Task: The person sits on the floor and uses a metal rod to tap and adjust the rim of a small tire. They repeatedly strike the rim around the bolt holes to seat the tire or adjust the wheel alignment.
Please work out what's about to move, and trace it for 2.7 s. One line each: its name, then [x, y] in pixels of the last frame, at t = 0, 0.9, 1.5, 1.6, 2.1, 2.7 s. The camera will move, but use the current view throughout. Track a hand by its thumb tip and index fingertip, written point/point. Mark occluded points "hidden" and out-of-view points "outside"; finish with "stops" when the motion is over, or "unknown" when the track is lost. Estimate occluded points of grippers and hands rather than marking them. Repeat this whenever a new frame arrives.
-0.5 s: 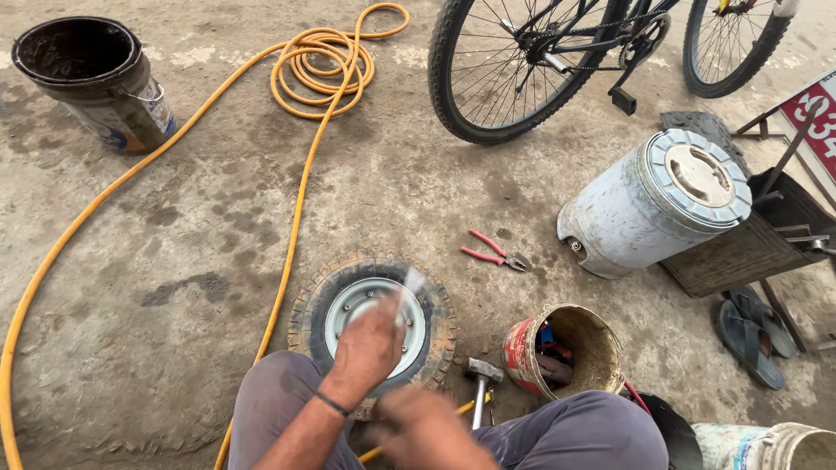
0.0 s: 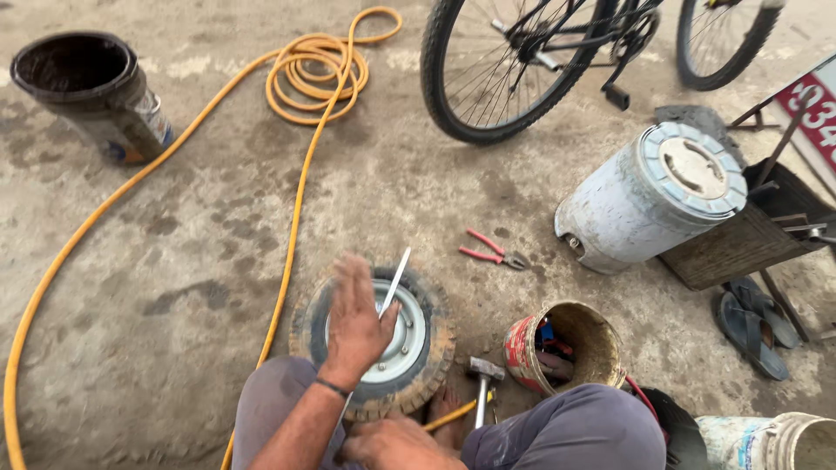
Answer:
metal rod (T-handle wrench): [376, 329] [348, 349] [347, 336] [368, 340] [350, 357] [327, 351]
left hand: [394, 303]/[373, 261] [406, 344]/[421, 322] [414, 346]/[423, 324] [418, 325]/[423, 301] [383, 329]/[400, 286] [388, 335]/[390, 313]
right hand: [367, 452]/[363, 445] [435, 371]/[449, 335] [431, 378]/[443, 352] [405, 423]/[410, 410] [421, 353]/[424, 297] [391, 421]/[415, 401]

